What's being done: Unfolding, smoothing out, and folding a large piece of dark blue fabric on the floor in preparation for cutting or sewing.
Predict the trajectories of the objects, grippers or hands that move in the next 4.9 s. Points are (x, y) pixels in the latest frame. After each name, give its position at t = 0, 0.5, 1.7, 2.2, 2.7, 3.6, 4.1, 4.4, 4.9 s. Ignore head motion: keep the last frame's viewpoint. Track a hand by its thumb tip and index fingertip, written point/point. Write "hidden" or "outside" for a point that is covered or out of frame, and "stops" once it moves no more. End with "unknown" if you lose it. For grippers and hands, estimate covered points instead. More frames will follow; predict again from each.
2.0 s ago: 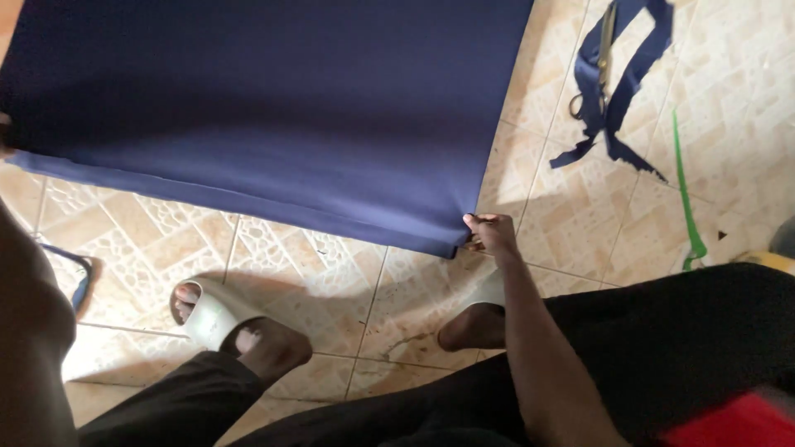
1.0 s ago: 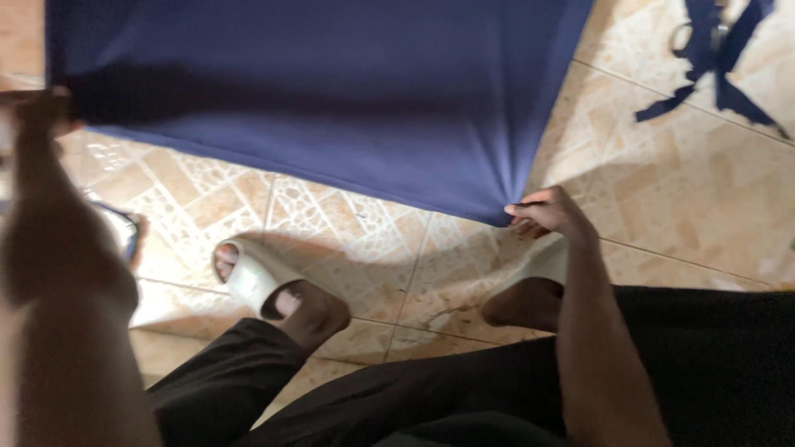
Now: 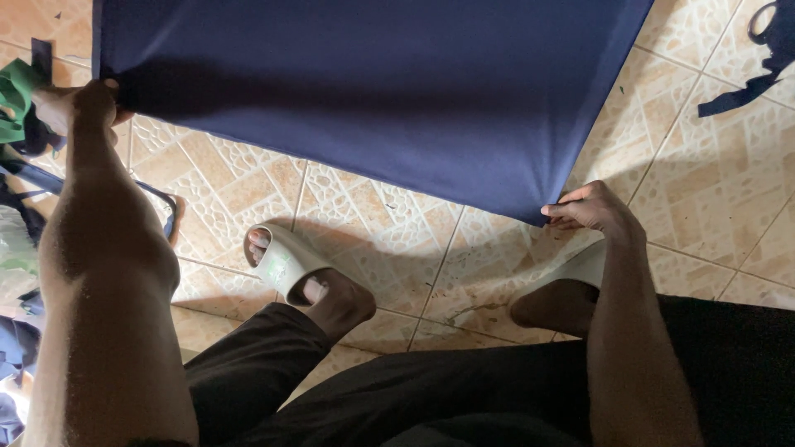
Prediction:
large dark blue fabric: (360, 77) (361, 77) (350, 59) (352, 62) (344, 65) (360, 76) stops

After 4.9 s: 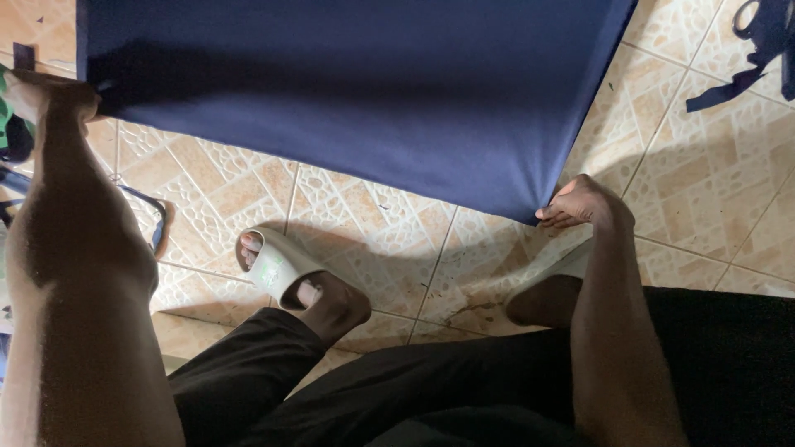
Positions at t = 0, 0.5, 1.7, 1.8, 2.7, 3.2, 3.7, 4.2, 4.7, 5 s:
large dark blue fabric: (348, 77) (354, 73) outside stops
left hand: (88, 103)/(18, 84) (54, 3)/outside (559, 156)/(576, 123) (561, 153)/(579, 121) (533, 149)/(536, 116) (222, 61)/(173, 46) (214, 5)/outside (587, 138)/(590, 84) (570, 141)/(571, 124) (538, 196)/(513, 188)
right hand: (534, 216)/(544, 217) (532, 216)/(547, 215) outside outside outside (317, 180)/(299, 135) (333, 154)/(322, 130) outside outside outside

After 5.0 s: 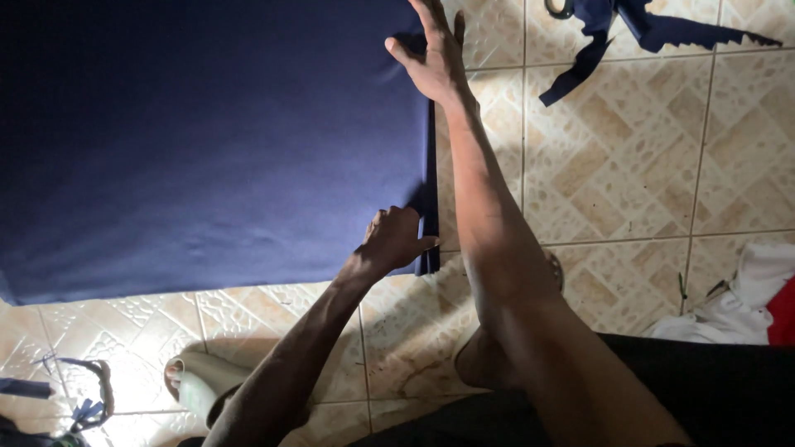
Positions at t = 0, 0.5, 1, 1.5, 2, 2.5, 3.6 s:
large dark blue fabric: (211, 112) (209, 129) (203, 133) (142, 93) stops
left hand: (438, 240)/(411, 240) (432, 248)/(423, 253) (442, 242)/(431, 250) (421, 208)/(416, 173) (423, 215)/(418, 177) (415, 221)/(423, 186) (84, 218)/(49, 223)
right hand: (389, 40)/outside (389, 37)/outside (389, 39)/outside (388, 39)/outside (402, 17)/outside (294, 68)/(300, 24) (295, 70)/(298, 28)

